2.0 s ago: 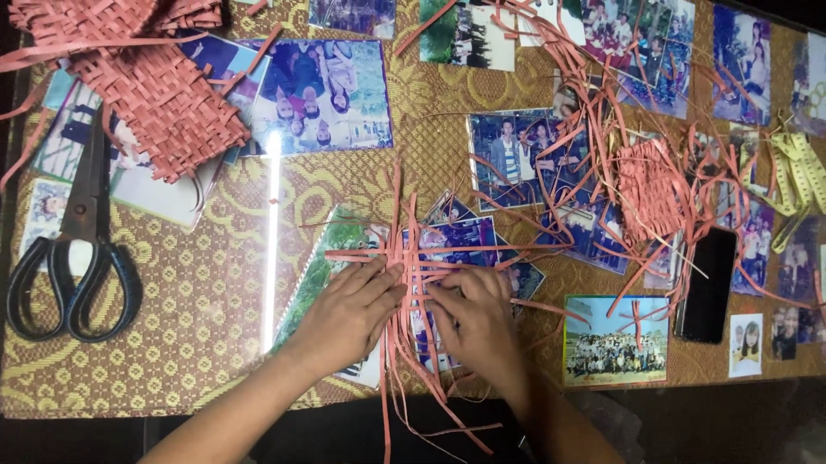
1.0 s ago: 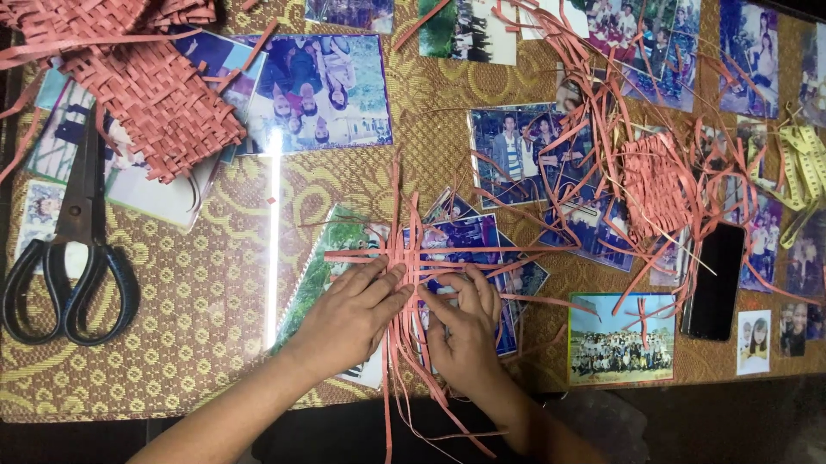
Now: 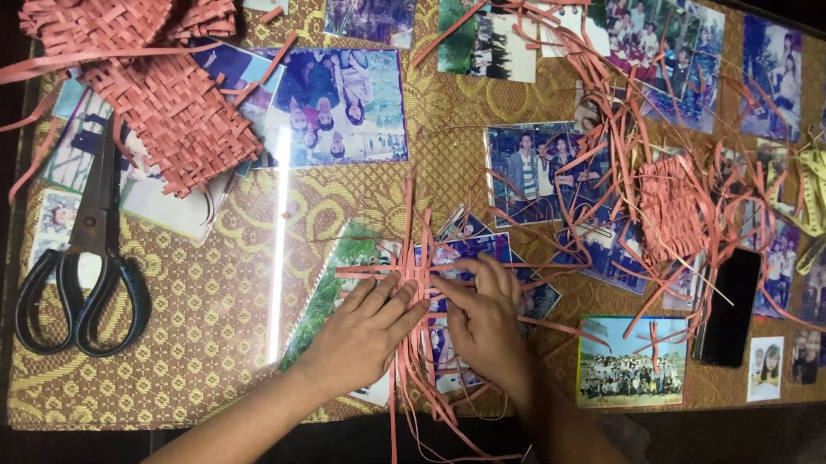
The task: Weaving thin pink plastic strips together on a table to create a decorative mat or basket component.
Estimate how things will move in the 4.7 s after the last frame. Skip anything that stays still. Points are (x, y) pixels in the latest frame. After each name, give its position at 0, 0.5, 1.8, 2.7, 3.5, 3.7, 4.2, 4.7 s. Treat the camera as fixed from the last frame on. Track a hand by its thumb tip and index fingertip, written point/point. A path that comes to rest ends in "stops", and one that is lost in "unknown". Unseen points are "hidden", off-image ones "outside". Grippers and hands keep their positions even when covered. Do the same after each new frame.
left hand: (400, 333)/(426, 302) (401, 334)/(424, 302) (385, 372)/(409, 311) (376, 346)/(417, 308) (391, 335)/(413, 315) (390, 337)/(418, 312) (401, 327)/(403, 319) (387, 329)/(405, 317)
right hand: (454, 303)/(433, 275) (444, 310)/(425, 276) (445, 319)/(427, 322) (420, 337)/(424, 324) (425, 338)/(417, 317) (430, 339)/(415, 316) (433, 318)/(418, 314) (438, 330)/(429, 317)

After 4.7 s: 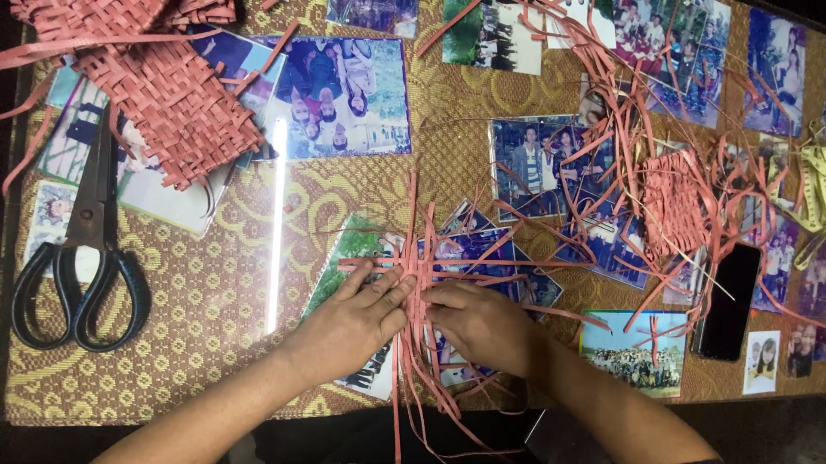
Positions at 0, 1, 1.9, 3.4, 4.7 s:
left hand: (382, 325)/(400, 313) (400, 323)/(407, 310) (413, 310)/(398, 259) (413, 318)/(425, 301) (425, 332)/(433, 307)
right hand: (433, 327)/(424, 313) (437, 321)/(425, 316) (424, 325)/(415, 263) (433, 328)/(423, 274) (650, 266)/(643, 256)

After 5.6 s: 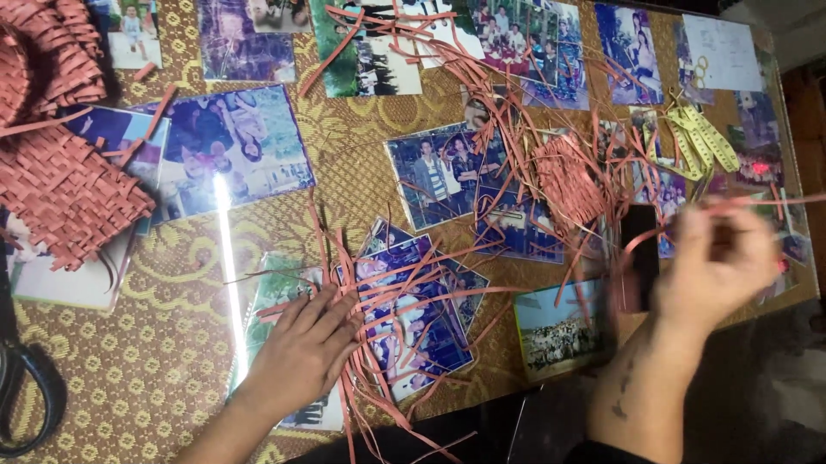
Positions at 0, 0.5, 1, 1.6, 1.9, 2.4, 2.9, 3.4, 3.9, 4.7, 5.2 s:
long pink plastic strip: (716, 208) (496, 365) (434, 393) (305, 359) (113, 351) (341, 399) (383, 372) (329, 398) (442, 345) (497, 334) (494, 318)
left hand: (357, 349)/(362, 322) (365, 349)/(371, 313) (374, 377)/(373, 369) (100, 322)/(96, 339) outside (377, 365)/(380, 357) (374, 397)/(395, 385) (225, 411)/(240, 407) (334, 434)/(342, 417) (357, 365)/(373, 346) (344, 350)/(360, 333)
right hand: (692, 207)/(706, 211) (440, 324)/(420, 330) (393, 370)/(389, 386) (479, 391)/(457, 403) (566, 346)/(543, 353) (408, 375)/(405, 350) (410, 369)/(413, 359) (405, 393)/(392, 381) (404, 365)/(438, 317) (428, 358)/(420, 342) (402, 341)/(389, 330)

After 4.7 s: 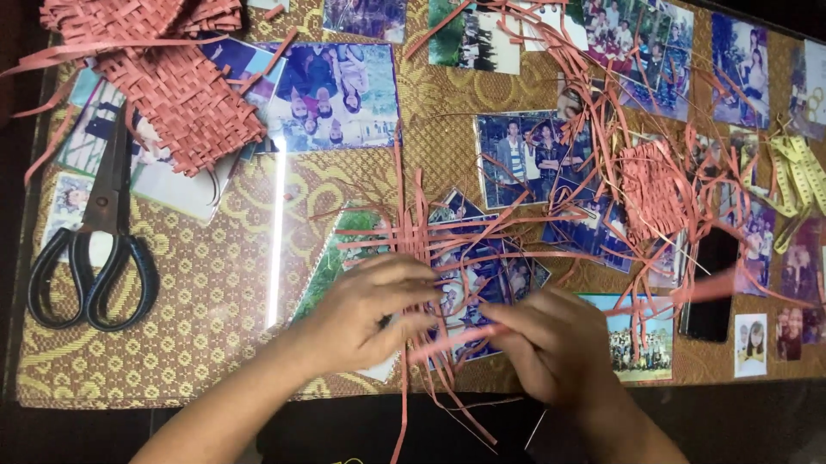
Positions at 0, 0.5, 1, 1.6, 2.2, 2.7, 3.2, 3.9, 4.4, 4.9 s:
long pink plastic strip: (568, 318) (559, 307) (515, 288) (525, 287) (528, 303) (527, 307) (531, 306) (533, 309) (530, 299) (529, 296)
left hand: (431, 314)/(443, 303) (398, 309)/(414, 297) (397, 303)/(413, 298) (400, 305)/(414, 298) (402, 306)/(414, 300) (411, 310)/(411, 302) (410, 309)/(411, 301) (403, 301)/(425, 284) (395, 308)/(424, 295) (430, 306)/(421, 296)
right hand: (490, 328)/(485, 311) (460, 310)/(446, 298) (441, 299)/(457, 314) (446, 294)/(462, 304) (439, 289)/(439, 291) (443, 295)/(440, 293) (445, 300)/(442, 301) (466, 314)/(444, 304) (468, 304)/(448, 300) (452, 307)/(457, 287)

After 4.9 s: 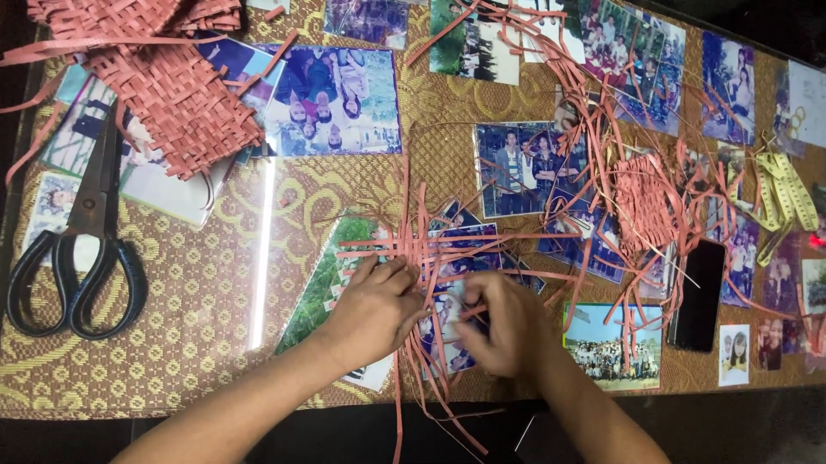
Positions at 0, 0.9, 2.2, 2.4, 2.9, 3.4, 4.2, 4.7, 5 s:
long pink plastic strip: (529, 307) (523, 308) (527, 322) stops
left hand: (430, 315)/(421, 305) (431, 318)/(414, 298) (420, 331)/(414, 311) (419, 329)/(413, 311) (414, 330)/(414, 314) (406, 327)/(417, 313) (409, 327)/(416, 310) (417, 335)/(421, 306) (417, 342)/(408, 323)
right hand: (453, 317)/(458, 297) (434, 303)/(432, 300) (454, 309)/(444, 310) (446, 318)/(443, 318) (448, 318)/(443, 318) (447, 332)/(448, 331) (442, 327)/(445, 326) (441, 325)/(431, 320) (429, 315)/(432, 320)

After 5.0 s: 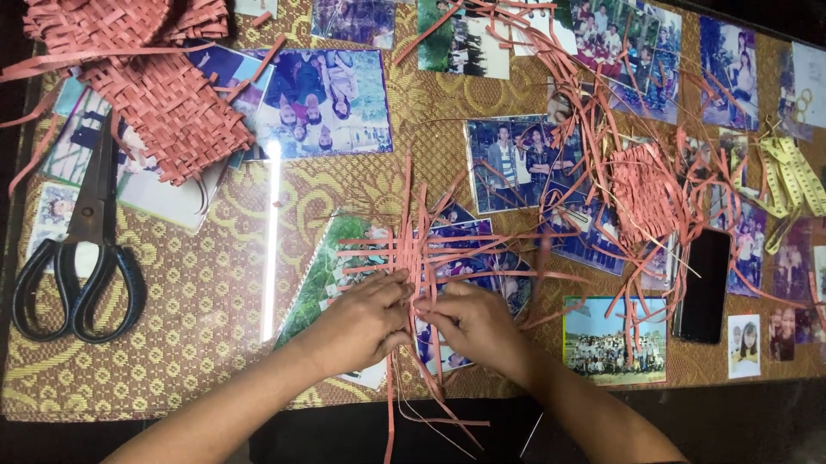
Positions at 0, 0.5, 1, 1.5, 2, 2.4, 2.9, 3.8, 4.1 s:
left hand: (413, 342)/(404, 324) (408, 342)/(409, 329) (408, 344)/(415, 337) (401, 319)/(410, 307) (398, 316)/(412, 304) (400, 318)/(408, 311) (405, 313)/(407, 312) (419, 337)/(423, 289) (420, 339)/(424, 291)

